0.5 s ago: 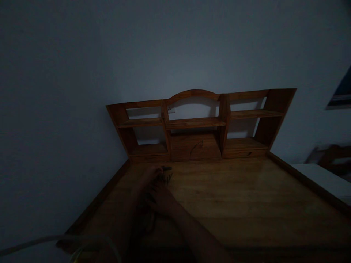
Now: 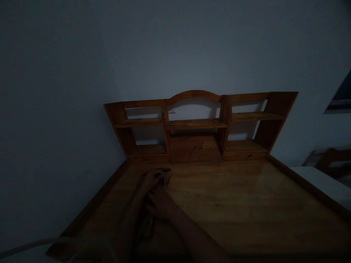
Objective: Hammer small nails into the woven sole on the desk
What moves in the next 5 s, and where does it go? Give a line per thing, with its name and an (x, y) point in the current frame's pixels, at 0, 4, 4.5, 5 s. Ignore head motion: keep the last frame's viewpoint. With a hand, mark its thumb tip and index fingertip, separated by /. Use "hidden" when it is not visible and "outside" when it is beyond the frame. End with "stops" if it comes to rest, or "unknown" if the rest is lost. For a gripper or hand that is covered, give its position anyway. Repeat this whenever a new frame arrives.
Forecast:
right hand: (146, 206)/(145, 195) (149, 202)/(156, 193) (151, 198)/(156, 198) (152, 191)/(150, 194)

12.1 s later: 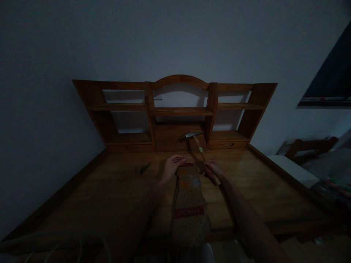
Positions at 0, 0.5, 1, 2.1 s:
small nail: (184, 160) (187, 164) (187, 164) (189, 167)
left hand: (186, 160)/(184, 159) (188, 163)/(187, 164) (188, 164)/(187, 164) (189, 166)/(188, 167)

